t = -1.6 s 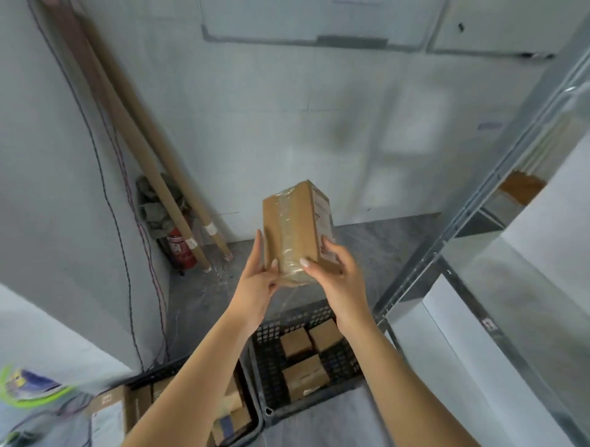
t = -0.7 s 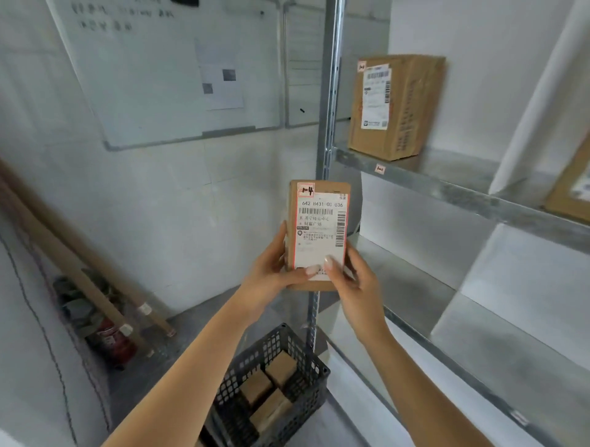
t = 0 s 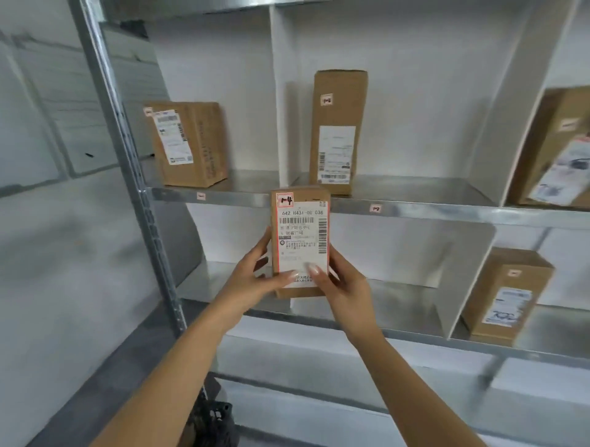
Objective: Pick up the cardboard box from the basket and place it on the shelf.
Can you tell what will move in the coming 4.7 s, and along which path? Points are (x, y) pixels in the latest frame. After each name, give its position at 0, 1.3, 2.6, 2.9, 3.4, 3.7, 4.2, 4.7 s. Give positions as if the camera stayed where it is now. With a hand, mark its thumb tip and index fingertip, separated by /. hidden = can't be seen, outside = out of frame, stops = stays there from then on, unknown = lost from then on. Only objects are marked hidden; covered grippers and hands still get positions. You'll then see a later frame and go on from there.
cardboard box with orange-edged label marked 1-4: (301, 241) outside outside outside outside outside hidden hidden
left hand: (303, 274)/(275, 226) outside outside outside outside outside (545, 390)/(469, 344) (142, 432)/(70, 431)
right hand: (310, 264)/(318, 236) outside outside outside outside outside (492, 314)/(457, 259) (177, 379)/(162, 345)

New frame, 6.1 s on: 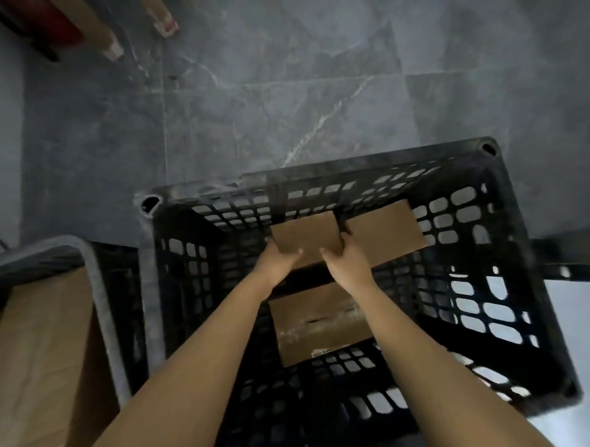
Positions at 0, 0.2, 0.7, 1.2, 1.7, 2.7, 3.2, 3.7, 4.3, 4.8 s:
left hand: (304, 246)/(274, 234) (292, 252)/(269, 238) unknown

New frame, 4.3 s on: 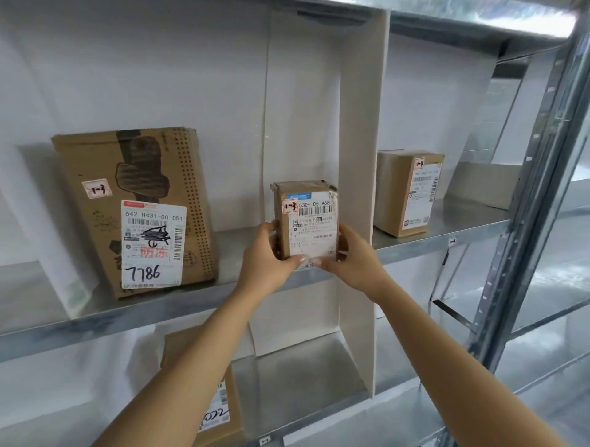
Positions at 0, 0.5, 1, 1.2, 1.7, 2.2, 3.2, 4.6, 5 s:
left hand: (304, 258)/(281, 226) (306, 250)/(262, 214) (223, 243)/(171, 185) (58, 294)/outside unknown
right hand: (311, 262)/(323, 228) (310, 250)/(324, 206) (263, 208)/(283, 144) (116, 250)/(144, 160) unknown

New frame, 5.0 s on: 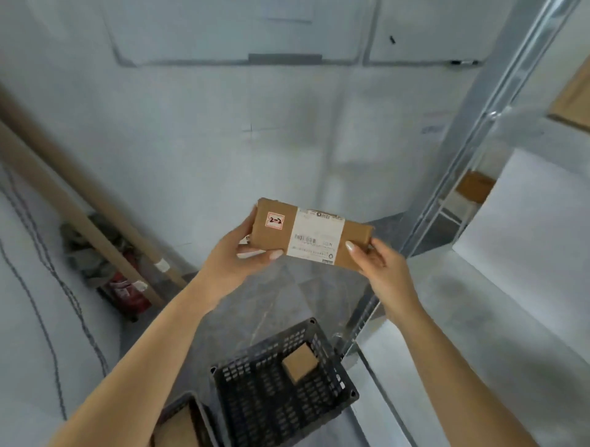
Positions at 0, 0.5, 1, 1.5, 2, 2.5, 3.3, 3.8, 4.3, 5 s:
flat taped cardboard box marked 2-2: (311, 236) (503, 301) outside hidden outside outside outside stops
left hand: (285, 249)/(266, 206) (438, 320)/(429, 249) outside unknown
right hand: (346, 245)/(348, 237) (541, 338)/(554, 300) outside unknown

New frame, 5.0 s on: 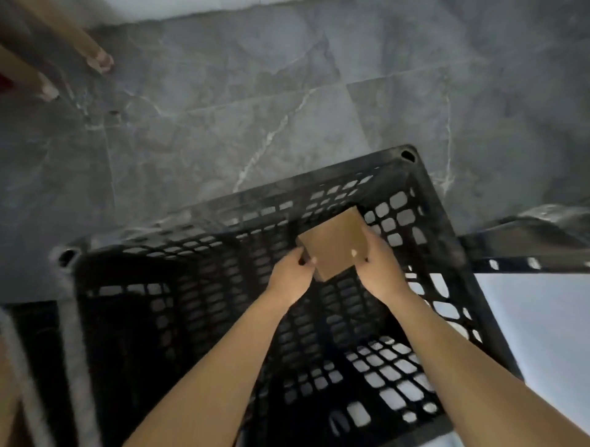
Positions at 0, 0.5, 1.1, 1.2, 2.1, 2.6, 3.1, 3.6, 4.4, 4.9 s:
small cardboard box with taped label marked 2-4: (335, 243) (329, 257) hidden hidden hidden hidden hidden hidden hidden hidden
left hand: (314, 254)/(304, 246) (299, 226)/(288, 231) unknown
right hand: (350, 251)/(357, 222) (359, 223)/(355, 236) unknown

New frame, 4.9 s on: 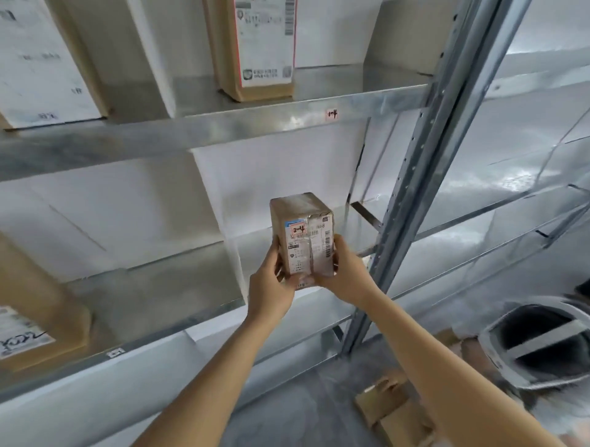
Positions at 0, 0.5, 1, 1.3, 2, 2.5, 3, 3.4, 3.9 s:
small cardboard box with taped label marked 2-4: (303, 240) (285, 242) (280, 230) (276, 232) (276, 232) hidden hidden hidden hidden
left hand: (301, 275)/(277, 231) (282, 273)/(267, 248) (284, 262)/(248, 233) (292, 263)/(251, 227) unknown
right hand: (302, 276)/(321, 235) (289, 275)/(301, 251) (285, 264)/(299, 230) (294, 252)/(321, 201) unknown

